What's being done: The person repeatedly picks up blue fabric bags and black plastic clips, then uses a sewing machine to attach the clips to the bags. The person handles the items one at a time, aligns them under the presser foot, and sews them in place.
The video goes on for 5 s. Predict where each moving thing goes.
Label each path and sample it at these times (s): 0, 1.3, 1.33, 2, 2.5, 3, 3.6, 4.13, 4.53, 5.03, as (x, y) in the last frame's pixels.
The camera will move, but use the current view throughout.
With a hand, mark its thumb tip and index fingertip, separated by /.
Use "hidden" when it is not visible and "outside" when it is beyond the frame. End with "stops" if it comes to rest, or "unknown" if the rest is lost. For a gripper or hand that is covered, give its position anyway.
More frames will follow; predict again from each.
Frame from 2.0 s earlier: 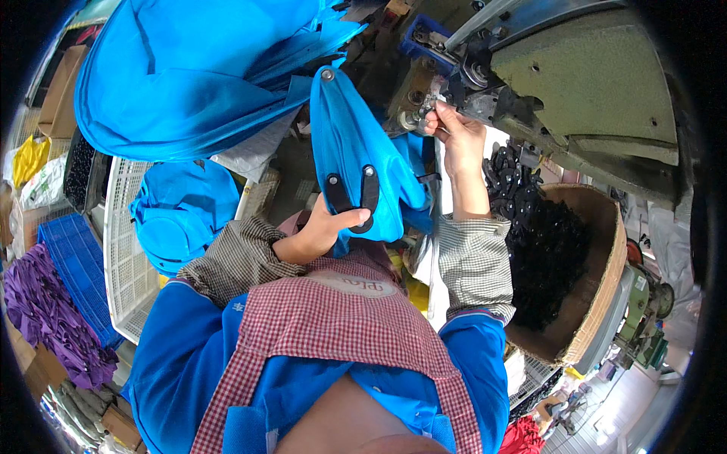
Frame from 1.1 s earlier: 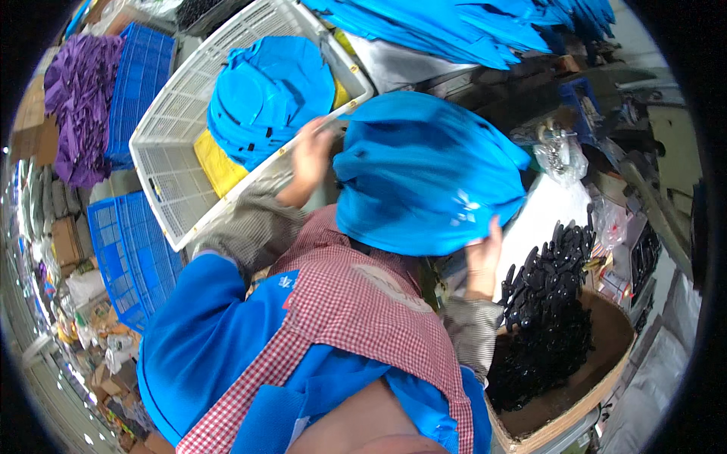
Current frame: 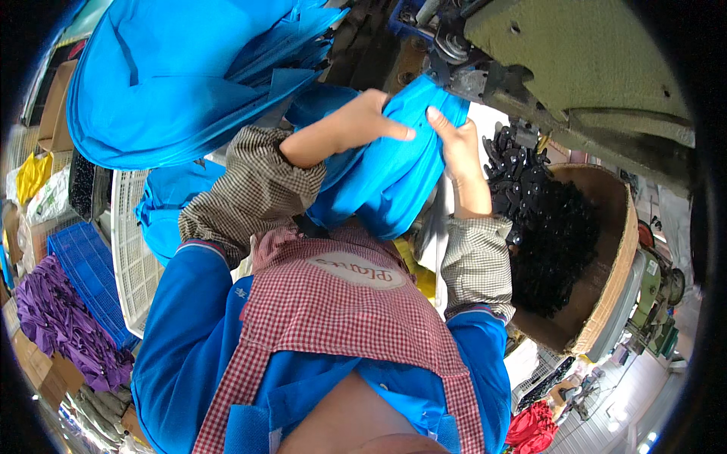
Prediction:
blue fabric bag: (392, 165) (392, 147) (393, 148) (376, 149) (377, 148) (360, 169) (367, 132) (353, 129) (361, 133) (360, 148)
black plastic hinged clip: hidden hidden hidden (436, 138) (434, 135) (406, 144) (375, 155) (362, 173) (364, 180) (366, 191)
left hand: (412, 135)/(415, 122) (399, 114)/(389, 107) (400, 116)/(394, 109) (398, 110)/(396, 106) (398, 111)/(398, 108) (385, 113)/(400, 112) (376, 119)/(374, 103) (361, 135)/(359, 113) (349, 140)/(345, 115) (378, 138)/(372, 116)
right hand: (429, 114)/(427, 104) (515, 161)/(510, 164) (513, 161)/(506, 164) (456, 127)/(454, 139) (452, 128)/(449, 144) (432, 87)/(438, 88) (442, 76)/(436, 69) (417, 131)/(406, 102) (394, 184)/(393, 166) (398, 178)/(391, 172)

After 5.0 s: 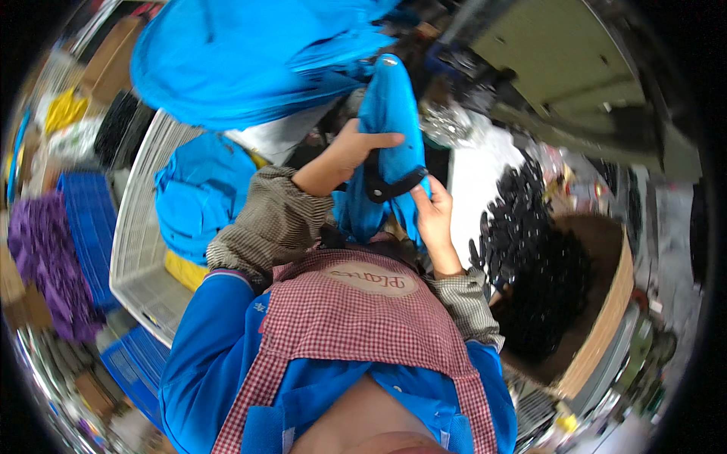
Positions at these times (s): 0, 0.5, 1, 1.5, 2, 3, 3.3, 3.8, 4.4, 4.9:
blue fabric bag: (386, 148) (383, 134) (390, 130) (397, 134) (418, 127) (409, 130) (405, 126) (403, 159) (267, 137) (202, 186)
black plastic hinged clip: (383, 187) (381, 160) (382, 148) (391, 160) (413, 147) (423, 149) (423, 145) (416, 146) (226, 158) hidden
left hand: (403, 139)/(401, 124) (397, 127)/(399, 138) (399, 111)/(400, 129) (412, 119)/(412, 110) (434, 109)/(436, 104) (425, 109)/(431, 108) (415, 128)/(420, 122) (419, 118)/(426, 117) (235, 114)/(235, 124) (236, 218)/(233, 194)
right hand: (412, 184)/(408, 178) (403, 168)/(403, 160) (407, 156)/(408, 153) (424, 153)/(421, 144) (446, 134)/(434, 131) (442, 133)/(439, 147) (444, 130)/(440, 146) (448, 137)/(454, 128) (464, 131)/(464, 132) (464, 114)/(462, 114)

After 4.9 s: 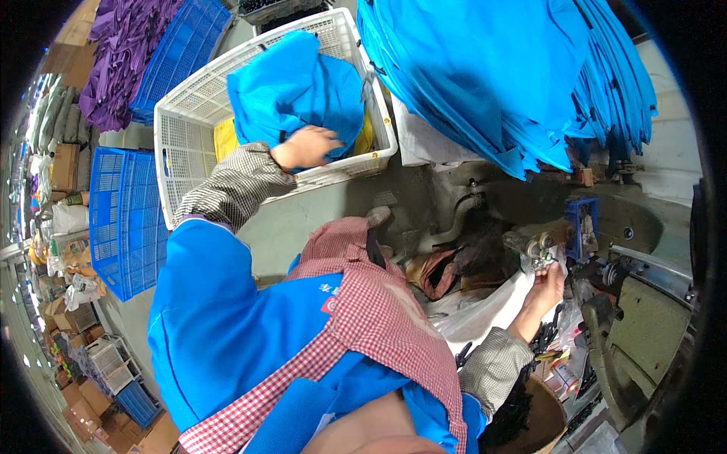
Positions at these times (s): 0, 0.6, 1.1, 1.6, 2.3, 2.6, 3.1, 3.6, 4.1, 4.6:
blue fabric bag: (477, 62) (477, 62) (229, 70) (457, 268) (495, 266) (492, 259) (502, 254) (486, 240) (500, 254) (499, 264)
black plastic hinged clip: hidden hidden hidden hidden hidden hidden hidden (531, 329) (534, 279) (528, 284)
left hand: (328, 164)/(344, 143) (447, 112)/(477, 109) (46, 103)/(64, 75) (460, 265)/(450, 255) (544, 262)/(538, 259) (533, 256)/(529, 257) (523, 246)/(520, 246) (522, 228)/(522, 228) (524, 246)/(522, 249) (531, 259)/(530, 265)
right hand: (554, 262)/(553, 260) (552, 277)/(546, 278) (527, 271)/(522, 271) (501, 285)/(514, 280) (555, 259)/(563, 253) (546, 259)/(547, 254) (516, 318)/(525, 322) (524, 323)/(527, 346) (537, 279)/(540, 281) (530, 281)/(529, 279)

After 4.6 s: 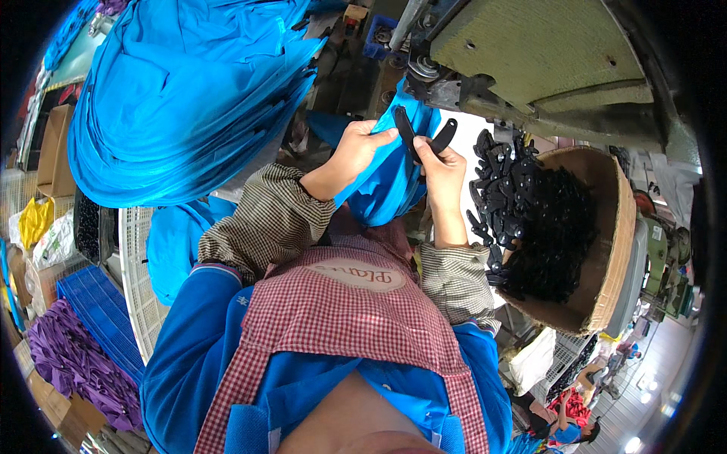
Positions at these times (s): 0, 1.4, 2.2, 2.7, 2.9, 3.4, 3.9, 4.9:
blue fabric bag: (389, 165) (401, 182) (364, 155) (387, 143) (388, 144) (387, 145) (380, 139) (361, 154)
black plastic hinged clip: (423, 145) (378, 219) (339, 194) (361, 147) (362, 147) (365, 144) (388, 150) (364, 199)
left hand: (396, 131)/(403, 133) (397, 192)/(401, 184) (376, 147)/(374, 140) (403, 109)/(406, 110) (405, 106)/(405, 105) (400, 102)/(401, 99) (395, 106)/(397, 107) (370, 197)/(371, 171)
right hand: (419, 143)/(418, 141) (414, 111)/(416, 108) (388, 160)/(373, 155) (429, 115)/(415, 117) (425, 115)/(413, 115) (423, 108)/(414, 113) (409, 126)/(403, 145) (418, 107)/(421, 108)

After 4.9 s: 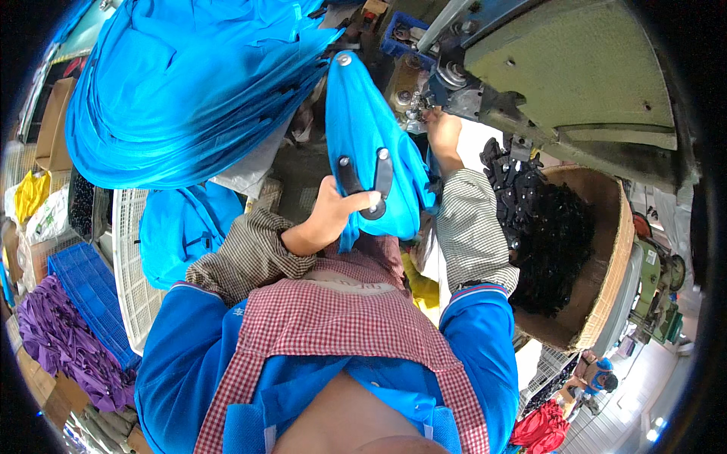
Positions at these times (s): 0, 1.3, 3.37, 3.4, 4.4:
blue fabric bag: (369, 153) (170, 227) stops
blue fabric bag: (182, 79) (398, 220) (397, 156) stops
left hand: (375, 198)/(377, 171) (381, 216)/(361, 195) (392, 121)/(391, 121) (390, 118)/(391, 120) (398, 122)/(401, 116)
right hand: (429, 108)/(431, 110) (388, 225)/(390, 201) (446, 131)/(442, 127) (455, 138)/(455, 135) (481, 141)/(481, 148)

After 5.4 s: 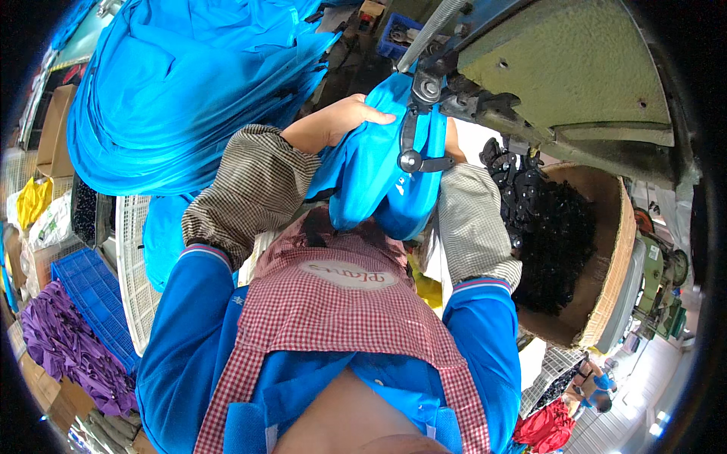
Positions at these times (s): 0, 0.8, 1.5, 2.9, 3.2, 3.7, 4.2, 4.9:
blue fabric bag: (386, 159) (368, 145) (383, 145) (395, 154) (366, 162) (219, 276) (201, 281) (201, 281)
blue fabric bag: (182, 85) (182, 85) (182, 85) (182, 85) (182, 85) (182, 85) (182, 85) (195, 75)
black plastic hinged clip: (411, 157) (368, 184) (374, 180) (408, 150) (390, 175) (227, 301) hidden hidden
left hand: (397, 118)/(401, 119) (372, 138)/(381, 123) (402, 132)/(405, 123) (396, 119)/(399, 117) (384, 142)/(372, 121) (224, 282)/(205, 269) (238, 94)/(231, 91) (130, 34)/(129, 37)
right hand: (427, 108)/(430, 102) (427, 108)/(424, 108) (401, 151)/(395, 149) (427, 116)/(428, 111) (429, 115)/(429, 109) (437, 105)/(438, 104) (436, 98)/(432, 96) (413, 92)/(410, 90)

